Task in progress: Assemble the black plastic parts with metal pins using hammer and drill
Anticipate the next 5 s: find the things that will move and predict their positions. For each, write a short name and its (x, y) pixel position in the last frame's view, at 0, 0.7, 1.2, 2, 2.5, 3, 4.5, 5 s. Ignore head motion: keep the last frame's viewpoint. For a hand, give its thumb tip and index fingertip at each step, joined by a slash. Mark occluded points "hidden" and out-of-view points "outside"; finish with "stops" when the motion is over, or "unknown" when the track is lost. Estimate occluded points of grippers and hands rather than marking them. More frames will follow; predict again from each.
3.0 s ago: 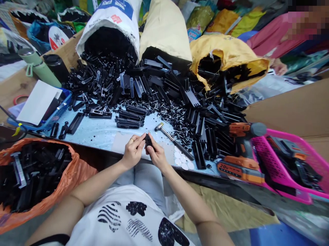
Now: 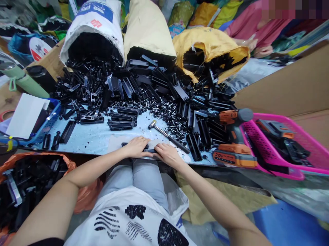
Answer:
black plastic channel piece: (138, 146) (139, 147) (138, 146) (142, 148) (143, 148) (143, 150) (125, 133) (120, 135)
long black plastic strip: (152, 150) (160, 156) (160, 156) (152, 153) (151, 151) (151, 153) hidden hidden
left hand: (152, 150)/(151, 140) (146, 116)/(148, 114) (124, 139)/(123, 136) (143, 158)/(144, 147) (148, 157)/(146, 147) (149, 156)/(146, 147) (130, 136)/(130, 128) (79, 103)/(75, 103)
right hand: (152, 153)/(156, 150) (159, 111)/(156, 111) (154, 121)/(152, 119) (151, 147)/(150, 150) (151, 156)/(149, 146) (154, 155)/(148, 146) (154, 94)/(157, 93) (156, 96)/(157, 96)

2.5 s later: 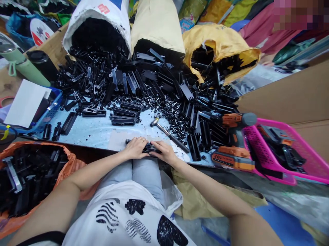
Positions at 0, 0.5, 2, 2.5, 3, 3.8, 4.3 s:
black plastic channel piece: (144, 146) (144, 147) (127, 129) (123, 130) stops
black plastic channel piece: hidden hidden (156, 89) (161, 92) (150, 143) (151, 144) (150, 139)
left hand: (149, 154)/(148, 145) (150, 154)/(147, 145) (132, 133)/(132, 125) (82, 95)/(77, 94) unknown
right hand: (152, 154)/(150, 144) (155, 153)/(150, 144) (159, 91)/(163, 90) (162, 94)/(163, 94) (155, 148)/(154, 141) (150, 138)/(148, 129) (151, 142)/(151, 130)

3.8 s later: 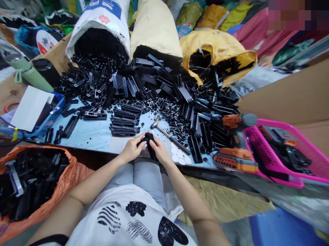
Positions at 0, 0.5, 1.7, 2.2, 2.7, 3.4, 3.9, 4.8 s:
black plastic channel piece: (151, 146) (149, 141) (148, 137) (143, 148) (141, 146) (136, 146) (135, 145) (135, 144)
long black plastic strip: hidden hidden hidden hidden hidden (152, 157) (151, 154) (152, 146)
left hand: (144, 142)/(146, 133) (145, 142)/(148, 134) (143, 136)/(147, 130) (134, 147)/(133, 139) (139, 147)/(145, 143) (151, 160)/(149, 145) (149, 160)/(147, 143) (127, 158)/(126, 152)
right hand: (150, 140)/(147, 132) (151, 144)/(150, 132) (146, 142)/(150, 128) (203, 99)/(205, 100) unknown

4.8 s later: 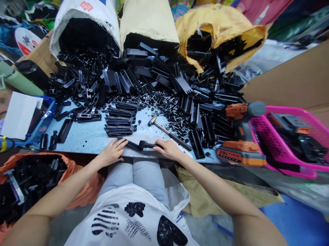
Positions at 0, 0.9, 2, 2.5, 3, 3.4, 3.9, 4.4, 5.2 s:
small metal hammer: (170, 133) (170, 133) (149, 155) (170, 138) stops
black plastic channel piece: (132, 144) (124, 142) (122, 141) (123, 146) (135, 145) stops
long black plastic strip: (150, 146) (135, 142) (150, 145) (134, 150) (147, 150) (153, 152) (153, 152) (153, 152) (149, 149)
left hand: (124, 159)/(123, 153) (123, 138)/(118, 137) (159, 169)/(154, 145) (123, 147)/(119, 144) (143, 142)/(140, 135) (141, 121)/(143, 121) (122, 141)/(125, 138) (124, 144)/(127, 141) (123, 147)/(126, 142)
right hand: (154, 148)/(156, 147) (140, 142)/(145, 143) (156, 155)/(157, 161) (142, 150)/(143, 144) (156, 151)/(156, 149) (159, 124)/(158, 121) (152, 127)/(151, 124) (151, 144)/(151, 145) (150, 152)/(147, 143)

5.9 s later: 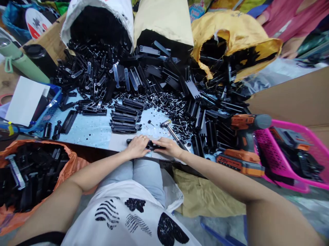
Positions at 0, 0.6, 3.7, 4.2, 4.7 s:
orange cordless drill: (246, 143) (246, 143) (130, 87) hidden hidden
left hand: (150, 151)/(148, 143) (144, 149)/(140, 144) (146, 120)/(140, 108) (141, 132)/(133, 118) (140, 134)/(133, 120)
right hand: (155, 151)/(151, 143) (154, 154)/(163, 150) (123, 96)/(125, 95) unknown

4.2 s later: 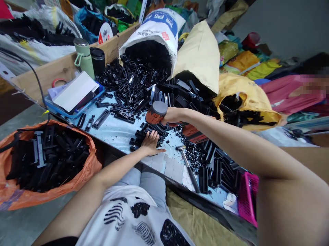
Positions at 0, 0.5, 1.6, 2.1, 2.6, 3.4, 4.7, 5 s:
orange cordless drill: hidden hidden (201, 125) (201, 126) (200, 134) hidden (276, 199) (263, 195)
left hand: (166, 150)/(159, 134) (165, 151)/(160, 136) (163, 134)/(161, 125) (160, 132)/(161, 124) (161, 137)/(160, 129) (155, 157)/(156, 142) (155, 155)/(156, 152) (156, 155)/(156, 154)

